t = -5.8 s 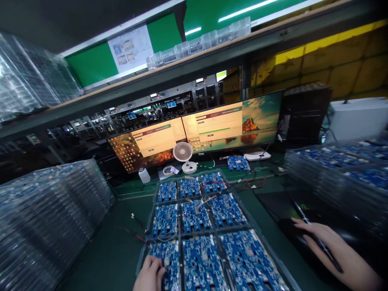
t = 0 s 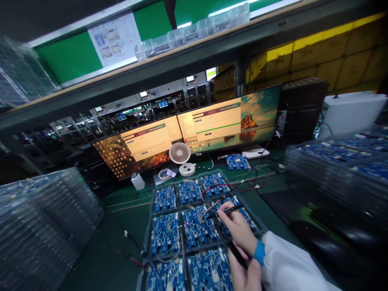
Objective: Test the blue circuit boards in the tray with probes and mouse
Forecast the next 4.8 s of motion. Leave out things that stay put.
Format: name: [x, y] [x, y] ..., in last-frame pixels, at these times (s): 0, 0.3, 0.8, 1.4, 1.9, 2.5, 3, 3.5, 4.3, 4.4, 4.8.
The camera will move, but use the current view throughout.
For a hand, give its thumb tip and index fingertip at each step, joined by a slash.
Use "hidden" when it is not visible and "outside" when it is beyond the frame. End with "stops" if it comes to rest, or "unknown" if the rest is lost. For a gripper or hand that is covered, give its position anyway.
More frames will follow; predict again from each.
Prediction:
black marker pen: [229, 210] [232, 209] [229, 210] [217, 213] [215, 216] [222, 210] [255, 214] [295, 224] [300, 231] [298, 231] [291, 215]
black marker cap: [237, 254] [237, 254] [235, 255] [230, 254] [229, 253] [214, 242] [226, 241] [273, 231] [275, 237] [273, 237] [272, 197]
orange-wired test cable: [210, 209] [210, 209] [210, 209] [210, 209] [210, 209] [210, 209] [210, 209] [207, 207] [209, 197] stops
left hand: [252, 253]/[238, 237] [254, 255]/[239, 237] [250, 255]/[242, 242] [243, 247]/[238, 243] [240, 248]/[235, 242] [216, 237]/[227, 237] [231, 236]/[228, 231] [203, 218]/[197, 209] [202, 203]/[201, 202] [202, 203]/[202, 202] [201, 205]/[204, 200]
right hand: [219, 210]/[221, 213] [221, 208]/[224, 212] [219, 210]/[222, 213] [208, 214]/[210, 215] [207, 216]/[208, 218] [213, 210]/[217, 212] [243, 215]/[247, 218] [286, 220]/[289, 226] [289, 228]/[289, 233] [289, 227]/[289, 232] [283, 214]/[273, 212]

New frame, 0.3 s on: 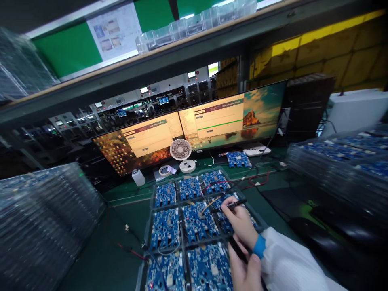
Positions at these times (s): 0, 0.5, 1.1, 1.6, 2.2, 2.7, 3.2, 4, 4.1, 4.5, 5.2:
black marker pen: [232, 205] [229, 207] [217, 209] [216, 212] [222, 206] [256, 210] [296, 220] [300, 227] [299, 228] [291, 211] [298, 204]
black marker cap: [237, 249] [235, 249] [230, 248] [228, 248] [214, 237] [226, 236] [273, 227] [275, 233] [273, 232] [273, 194] [281, 180]
orange-wired test cable: [210, 205] [210, 205] [210, 205] [210, 205] [210, 205] [210, 205] [207, 203] [210, 194] [210, 193] [213, 194] [277, 240]
red and black power lead: [221, 183] [221, 183] [221, 183] [221, 183] [221, 183] [221, 183] [221, 183] [221, 183] [221, 183] [221, 183] [259, 208]
left hand: [254, 249]/[238, 232] [250, 249]/[241, 237] [243, 242]/[238, 239] [240, 243]/[234, 237] [216, 232]/[227, 232] [232, 232]/[228, 226] [203, 213]/[197, 205] [202, 199]/[201, 198] [202, 199]/[203, 198] [202, 201]/[204, 196] [271, 253]/[281, 263]
right hand: [222, 204]/[224, 208] [219, 206]/[223, 209] [208, 210]/[210, 211] [207, 212]/[208, 213] [213, 206]/[217, 208] [244, 211]/[248, 214] [287, 216]/[289, 222] [289, 224]/[289, 229] [289, 223]/[289, 228] [284, 211]/[274, 208] [287, 198]/[283, 200]

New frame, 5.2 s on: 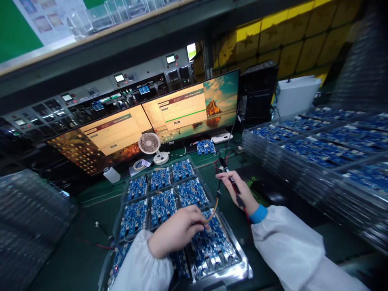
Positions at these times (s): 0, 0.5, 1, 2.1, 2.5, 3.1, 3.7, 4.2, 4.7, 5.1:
black marker pen: [232, 183] [232, 177] [240, 178] [240, 178] [242, 179] [239, 179] [230, 181] stops
black marker cap: [223, 164] [232, 160] [241, 159] [246, 163] [251, 165] [248, 166] [233, 167] stops
orange-wired test cable: [213, 213] [193, 175] [197, 165] stops
red and black power lead: [219, 188] [234, 212] [237, 215] [230, 211] [230, 206] [218, 180] [192, 162] [191, 162] [190, 166] [189, 169]
left hand: [202, 225]/[209, 230] [180, 175]/[186, 175] [184, 167]/[186, 165] [195, 170]/[196, 163] [222, 212]/[223, 199] [181, 165]/[185, 166] [174, 162]/[172, 164] [172, 165]/[171, 165] unknown
right hand: [224, 179]/[224, 180] [226, 180]/[225, 181] [231, 181]/[232, 179] [225, 182]/[233, 176] [227, 181]/[235, 176] [224, 184]/[232, 179] [219, 190]/[222, 187] stops

